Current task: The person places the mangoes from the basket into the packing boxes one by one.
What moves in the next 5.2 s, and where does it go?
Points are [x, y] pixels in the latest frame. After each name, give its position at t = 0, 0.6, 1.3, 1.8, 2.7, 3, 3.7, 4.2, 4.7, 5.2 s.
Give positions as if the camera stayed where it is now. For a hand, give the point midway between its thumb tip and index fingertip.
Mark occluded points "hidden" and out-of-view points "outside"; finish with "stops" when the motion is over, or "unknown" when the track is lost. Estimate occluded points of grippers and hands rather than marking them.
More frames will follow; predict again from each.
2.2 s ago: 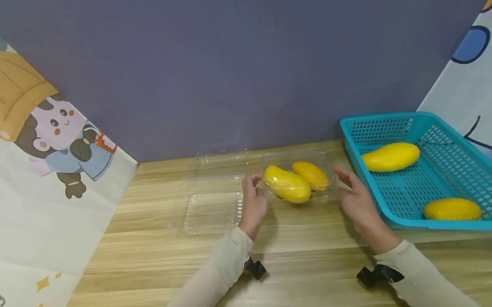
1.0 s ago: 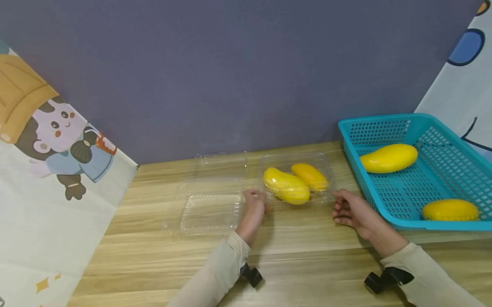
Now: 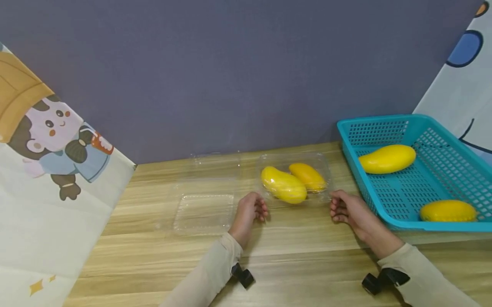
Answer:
left hand: [264, 201] [266, 199] [266, 202] [266, 201] [266, 203] [266, 201] [266, 200] [263, 194] [287, 198] [294, 206]
right hand: [335, 199] [334, 200] [333, 201] [333, 201] [334, 200] [333, 198] [334, 196] [338, 184] [309, 201] [305, 203]

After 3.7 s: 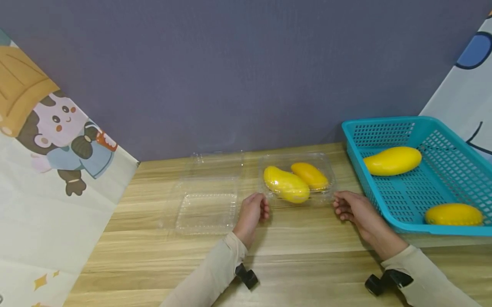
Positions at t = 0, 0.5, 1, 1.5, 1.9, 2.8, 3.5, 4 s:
clear plastic box with two mangoes: [297, 179] [297, 179] [297, 179] [297, 178] [297, 171] [297, 158] stops
left hand: [268, 200] [265, 195] [290, 199] [296, 207] [296, 198] [300, 179] stops
right hand: [337, 198] [341, 186] [312, 202] [308, 204] [307, 195] [309, 173] stops

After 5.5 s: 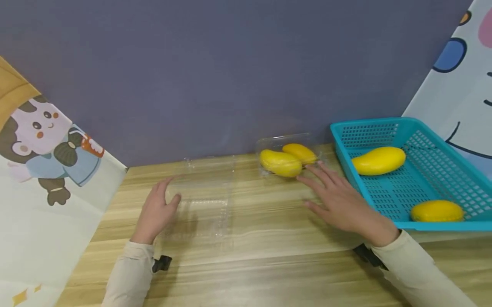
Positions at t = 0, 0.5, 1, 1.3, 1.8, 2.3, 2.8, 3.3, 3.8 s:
clear plastic clamshell box: [200, 203] [200, 202] [211, 198] [218, 197] [228, 199] [231, 199] [234, 199] [234, 199] [233, 204]
left hand: [177, 185] [163, 199] [172, 204] [178, 205] [190, 206] [194, 206] [196, 203] stops
right hand: [305, 192] [333, 192] [356, 185] [363, 181] [384, 151] [380, 160] [384, 162] [382, 166] [382, 168]

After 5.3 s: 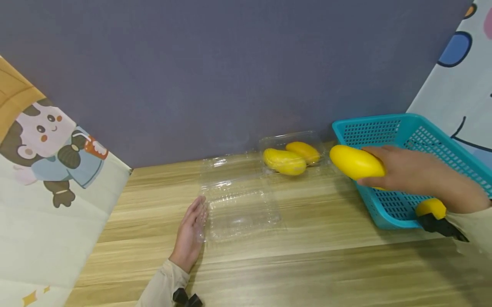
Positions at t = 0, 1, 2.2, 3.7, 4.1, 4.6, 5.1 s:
large yellow mango: [364, 165] [320, 184] [265, 198] [247, 212] [245, 212] [235, 215] [228, 217]
right hand: [364, 165] [319, 183] [265, 199] [249, 210] [250, 212] [239, 216] [232, 218]

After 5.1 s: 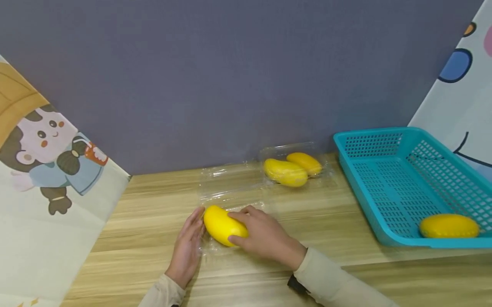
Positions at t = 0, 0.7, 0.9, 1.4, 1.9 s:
right hand: [230, 228] [234, 227] [233, 228] [237, 225] [272, 214]

